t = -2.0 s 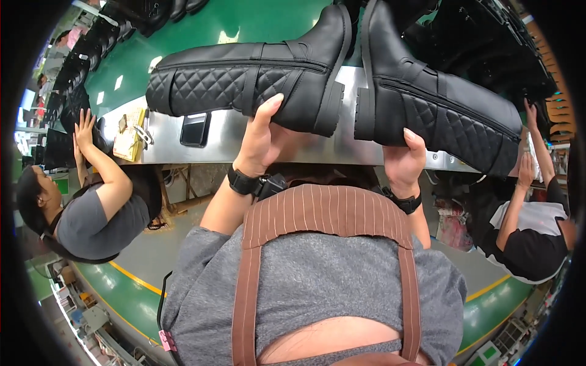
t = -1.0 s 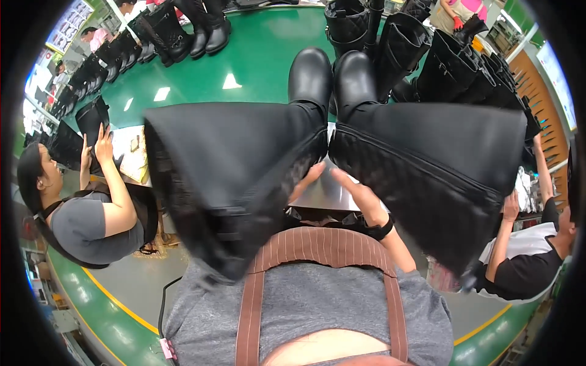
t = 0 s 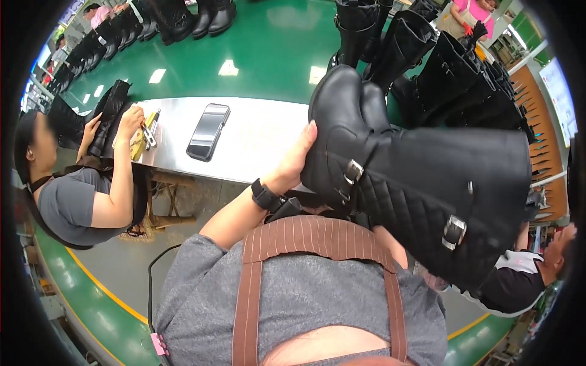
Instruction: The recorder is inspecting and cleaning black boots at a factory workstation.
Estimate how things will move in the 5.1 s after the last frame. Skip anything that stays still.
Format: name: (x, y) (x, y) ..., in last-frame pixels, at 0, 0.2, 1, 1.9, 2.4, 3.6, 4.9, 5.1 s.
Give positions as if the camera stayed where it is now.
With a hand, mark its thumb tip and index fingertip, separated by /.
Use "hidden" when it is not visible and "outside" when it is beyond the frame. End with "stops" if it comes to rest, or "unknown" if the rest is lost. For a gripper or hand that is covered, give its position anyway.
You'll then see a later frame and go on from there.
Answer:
black quilted tall boot: (412, 188) (395, 116) (306, 84) (308, 53) (352, 100) (337, 102) (333, 84) (338, 88)
black quilted tall boot: (375, 110) (373, 179) (381, 91) (390, 70) (421, 107) (283, 110) (277, 77) (280, 79)
left hand: (310, 123)/(332, 125) (289, 121)/(316, 120) (270, 121)/(289, 112) (274, 132)/(287, 116) (293, 132)/(318, 133) (294, 173)/(267, 146) (320, 163)/(301, 123) (328, 144)/(300, 113)
right hand: (377, 151)/(356, 138) (386, 155)/(365, 141) (395, 147)/(377, 133) (387, 158)/(370, 140) (360, 176)/(374, 133) (323, 181)/(346, 141) (310, 200)/(335, 155) (309, 200)/(334, 156)

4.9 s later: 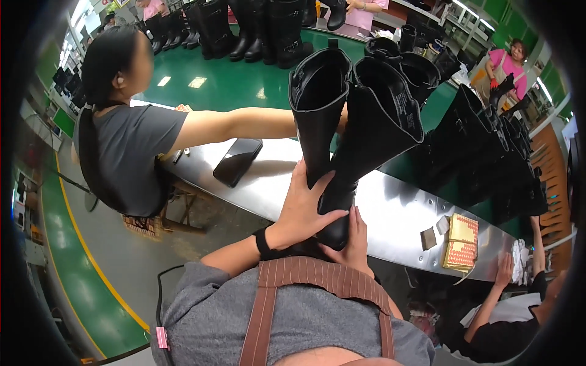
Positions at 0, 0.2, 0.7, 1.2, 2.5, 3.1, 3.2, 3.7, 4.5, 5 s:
black quilted tall boot: (366, 142) (369, 146) (365, 144) (375, 133) (339, 48) stops
black quilted tall boot: (318, 128) (317, 131) (319, 125) (337, 120) (320, 46) stops
black quilted tall boot: hidden hidden (405, 55) (405, 55) (405, 55) (405, 55) (415, 49) (361, 110) (319, 153) (288, 151)
black quilted tall boot: hidden hidden (428, 78) (428, 78) (428, 78) (428, 78) (424, 59) (381, 119) (442, 204) (452, 205)
left hand: (340, 214)/(331, 173) (351, 198)/(331, 163) (349, 184)/(334, 163) (340, 165)/(333, 146) (354, 110)/(350, 98) (428, 88)/(412, 67) (418, 79)/(405, 73) (378, 84)/(360, 81) (312, 180)/(249, 150) (314, 225)/(309, 197)
right hand: (323, 245)/(355, 208) (322, 245)/(354, 208) (322, 249)/(346, 212) (359, 242)/(371, 225) (363, 241)/(371, 234) (362, 238)/(369, 231) (363, 238)/(369, 231) (363, 222)/(391, 198) (421, 220)/(423, 215) (419, 263)/(435, 256)

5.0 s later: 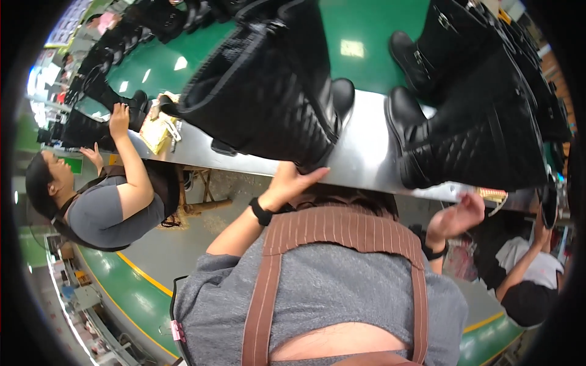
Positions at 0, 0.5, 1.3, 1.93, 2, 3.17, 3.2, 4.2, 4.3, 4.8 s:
black quilted tall boot: (275, 101) (294, 85) (294, 85) (299, 94) (301, 102) (302, 122) (298, 124) (293, 85) (302, 85) (282, 80)
left hand: (327, 173)/(314, 143) (214, 146)/(171, 85) (236, 3)/(220, 32) (250, 41)/(216, 18) (275, 53)/(245, 29) (245, 230)/(271, 222) (241, 226)/(265, 220) (334, 165)/(323, 138) (333, 162)/(323, 138) (326, 154)/(302, 123)
right hand: (450, 203)/(467, 192) (371, 117)/(373, 110) (346, 68)/(351, 65) (306, 30)/(323, 29) (300, 27)/(316, 30) (353, 61)/(360, 47) (354, 61)/(360, 49) (340, 123)/(345, 144) (367, 101)/(369, 133) (500, 253)/(533, 246)

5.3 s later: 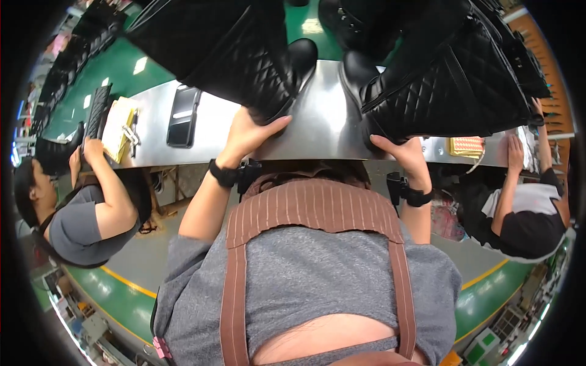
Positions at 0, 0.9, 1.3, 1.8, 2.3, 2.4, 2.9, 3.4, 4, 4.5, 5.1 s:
black quilted tall boot: (238, 59) (243, 69) (212, 67) (273, 10) (393, 131) (387, 133) (249, 15) (248, 26) outside (255, 9) (216, 5)
black quilted tall boot: (440, 87) (415, 85) (433, 83) (223, 88) (330, 33) (330, 38) (347, 17) (332, 13) outside outside (362, 46)
left hand: (285, 120)/(277, 101) (273, 87)/(305, 77) (289, 95)/(295, 76) (294, 109)/(286, 78) (254, 73)/(280, 64) (258, 76)/(290, 73) (212, 75)/(244, 57) (209, 81)/(232, 64) (221, 89)/(228, 71) (227, 94)/(248, 78) (242, 85)/(261, 79)
right hand: (374, 139)/(379, 120) (398, 120)/(373, 102) (368, 115)/(359, 96) (345, 48)/(330, 42) (374, 79)/(341, 78) (374, 84)/(339, 81) (392, 86)/(359, 70) (384, 76)/(357, 65) (371, 89)/(350, 75) (363, 91)/(343, 75) (371, 109)/(371, 102)

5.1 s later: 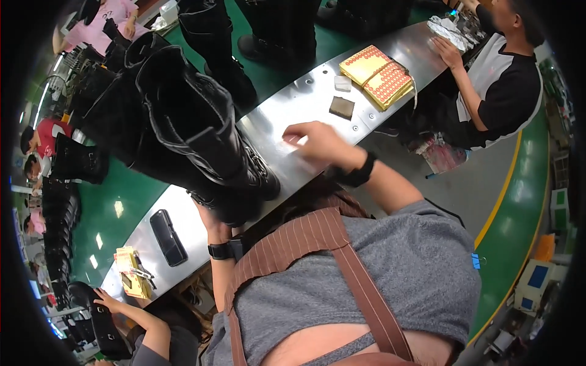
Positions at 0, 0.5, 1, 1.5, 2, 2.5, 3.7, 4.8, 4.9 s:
black quilted tall boot: (133, 142) (118, 141) (114, 142) (117, 141) (118, 141) (129, 134) (223, 116) outside outside
black quilted tall boot: (206, 133) (206, 133) (206, 133) (206, 133) (206, 133) (206, 133) (206, 133) outside outside
small red sticker: hidden hidden hidden hidden hidden (382, 72) (94, 109) hidden hidden
left hand: (192, 189)/(204, 174) (192, 197)/(204, 182) (193, 197)/(206, 183) (194, 196)/(205, 183) (194, 195)/(205, 181) (195, 192)/(211, 177) (197, 184)/(219, 164) (188, 175)/(197, 167) (188, 177)/(195, 169)
right hand: (290, 136)/(288, 129) (382, 77)/(383, 74) (382, 78)/(384, 75) (383, 77)/(384, 75) (381, 77)/(384, 73) (380, 74)/(386, 77) (172, 129)/(94, 40) unknown

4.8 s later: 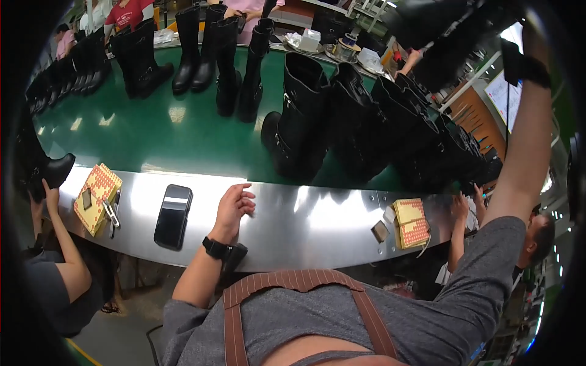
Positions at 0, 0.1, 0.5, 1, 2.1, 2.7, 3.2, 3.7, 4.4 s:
black quilted tall boot: (380, 30) (389, 14) (316, 47) (296, 38) hidden hidden hidden hidden hidden
black quilted tall boot: (423, 43) (424, 36) (338, 49) (333, 47) hidden hidden hidden hidden hidden
black quilted tall boot: (227, 71) (227, 71) (227, 71) (227, 71) (198, 60) (266, 230) (246, 189) (220, 206) (240, 201)
black quilted tall boot: (254, 73) (254, 73) (254, 73) (254, 73) (231, 83) (311, 204) (361, 188) (379, 208) (378, 211)
small red sticker: hidden hidden (344, 41) (295, 20) hidden hidden hidden hidden hidden
left hand: (239, 186)/(249, 187) (236, 188)/(245, 187) (236, 191)/(249, 192) (236, 188)/(248, 189) (224, 70)/(211, 70) (318, 189)/(290, 173) (284, 245)/(242, 232) (279, 246)/(274, 223) (282, 237)/(290, 219)

